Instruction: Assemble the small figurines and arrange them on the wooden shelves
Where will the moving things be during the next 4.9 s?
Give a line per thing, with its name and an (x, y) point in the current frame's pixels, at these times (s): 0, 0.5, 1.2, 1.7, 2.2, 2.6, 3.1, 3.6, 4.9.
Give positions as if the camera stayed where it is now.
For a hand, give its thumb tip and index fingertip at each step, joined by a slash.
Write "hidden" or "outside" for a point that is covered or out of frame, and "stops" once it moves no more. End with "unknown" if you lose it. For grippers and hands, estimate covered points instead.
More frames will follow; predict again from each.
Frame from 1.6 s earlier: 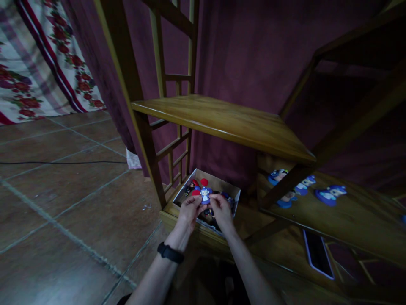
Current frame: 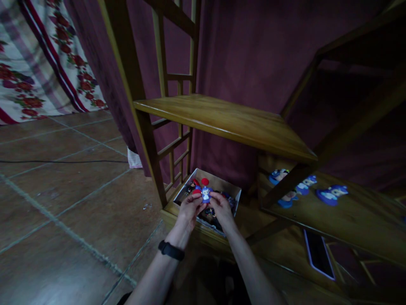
left hand: (203, 199)/(201, 196) (203, 200)/(200, 196) (203, 199)/(202, 196) (202, 196)/(203, 197) (202, 195)/(204, 196) (204, 196)/(206, 197) (203, 195)/(206, 198) (203, 197)/(205, 198) (213, 203)/(211, 192)

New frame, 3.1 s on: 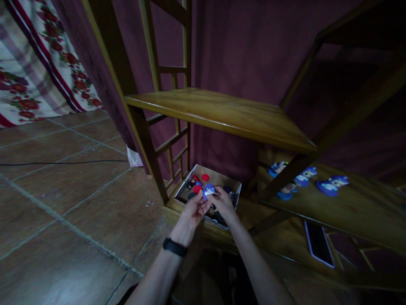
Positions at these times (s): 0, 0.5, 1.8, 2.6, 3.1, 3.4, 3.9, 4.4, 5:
purple and white figurine on a purple base: (209, 191) (209, 191) (212, 190) (216, 192) (218, 195) (219, 196) (216, 195) (214, 195) (213, 193)
left hand: (203, 191)/(206, 193) (203, 192)/(205, 193) (213, 198)/(210, 187) (210, 204)/(218, 189) (215, 205)/(221, 195) (215, 205)/(222, 196) (217, 205)/(223, 195) (214, 203)/(213, 191) (210, 194)/(210, 194)
right hand: (208, 195)/(208, 189) (208, 196)/(208, 190) (213, 195)/(213, 183) (216, 199)/(214, 184) (216, 202)/(213, 188) (217, 202)/(214, 189) (218, 202)/(214, 190) (218, 201)/(215, 187) (217, 193)/(216, 189)

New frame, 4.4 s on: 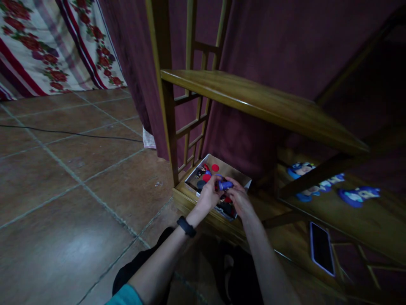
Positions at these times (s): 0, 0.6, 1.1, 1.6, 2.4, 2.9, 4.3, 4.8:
left hand: (223, 193)/(224, 181) (221, 183)/(221, 183) (217, 183)/(220, 184) (217, 183)/(220, 184) (218, 184)/(220, 182) (219, 182)/(221, 182) (221, 189)/(218, 180) (222, 188)/(218, 180)
right hand: (228, 191)/(227, 178) (228, 183)/(227, 180) (227, 183)/(224, 180) (225, 184)/(223, 182) (224, 184)/(221, 182) (224, 185)/(222, 180) stops

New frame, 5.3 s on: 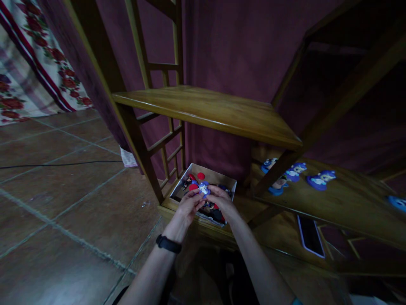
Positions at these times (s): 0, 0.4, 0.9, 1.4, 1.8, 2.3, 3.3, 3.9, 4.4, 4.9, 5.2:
purple and white figurine on a purple base: (204, 190) (203, 188) (203, 186) (205, 186) (205, 185) (205, 186) (203, 188) (204, 190) (205, 191) (207, 194) (209, 202)
left hand: (204, 195)/(202, 191) (204, 194)/(203, 192) (206, 194)/(204, 190) (205, 193)/(201, 189) (205, 194)/(201, 189) (204, 192)/(199, 189) (200, 193)/(201, 189) (203, 195)/(202, 190) (204, 196)/(203, 187) (207, 201)/(206, 195) (212, 214)/(207, 203)
right hand: (207, 196)/(205, 187) (206, 194)/(206, 187) (207, 192)/(206, 187) (207, 193)/(206, 188) (207, 193)/(206, 187) (208, 192)/(205, 187) (209, 191)/(208, 186) (210, 190)/(208, 185) (209, 193)/(207, 185) (213, 198)/(210, 191) (211, 210)/(207, 203)

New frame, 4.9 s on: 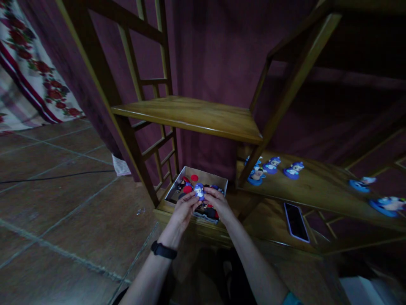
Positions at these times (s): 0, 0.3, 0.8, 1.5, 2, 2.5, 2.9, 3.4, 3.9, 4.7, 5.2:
purple and white figurine on a purple base: (199, 192) (201, 199) (234, 232) (341, 175) (318, 171) stops
peach and white figurine on a blue base: (388, 206) (388, 206) (388, 206) (388, 206) (388, 206) (388, 206) (388, 206) (389, 202) (399, 210) stops
dark and white figurine on a blue base: (362, 184) (362, 184) (362, 184) (362, 184) (362, 184) (362, 184) (362, 184) (362, 184) (362, 184) (368, 183) (369, 187)
left hand: (200, 199)/(198, 193) (204, 208)/(199, 200) (238, 245)/(232, 229) (249, 248)/(242, 235) (229, 235)/(224, 227) (214, 231)/(213, 224) (211, 228)/(211, 221) (212, 227)/(212, 219) stops
right hand: (204, 194)/(202, 189) (202, 205)/(200, 200) (238, 240)/(235, 227) (345, 178)/(345, 166) (318, 174)/(316, 166) (316, 174)/(314, 163) (389, 172)/(378, 166) (379, 203)/(371, 197) (379, 186)/(376, 183) (370, 188)/(364, 183) (386, 179)/(383, 168)

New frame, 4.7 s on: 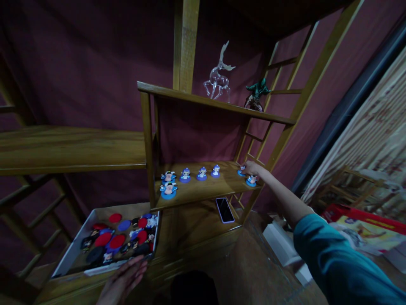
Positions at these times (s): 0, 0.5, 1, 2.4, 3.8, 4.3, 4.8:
round purple base: (124, 225) (124, 225) (124, 225) (115, 232) (59, 253) (80, 247) (100, 241)
small white and purple figurine: (152, 221) (152, 221) (152, 221) (152, 221) hidden (114, 232) (119, 230)
left hand: (141, 267)/(141, 258) (138, 269)/(140, 258) (94, 251)/(93, 243) (50, 262)/(47, 256) (62, 257)/(60, 253) (81, 251)/(76, 248) (103, 243)/(102, 238)
right hand: (243, 173)/(242, 171) (243, 167)/(242, 161) (150, 273)/(143, 268) (119, 232)/(115, 228) (134, 236)/(134, 234) (109, 235)/(112, 227) (115, 234)/(113, 225)

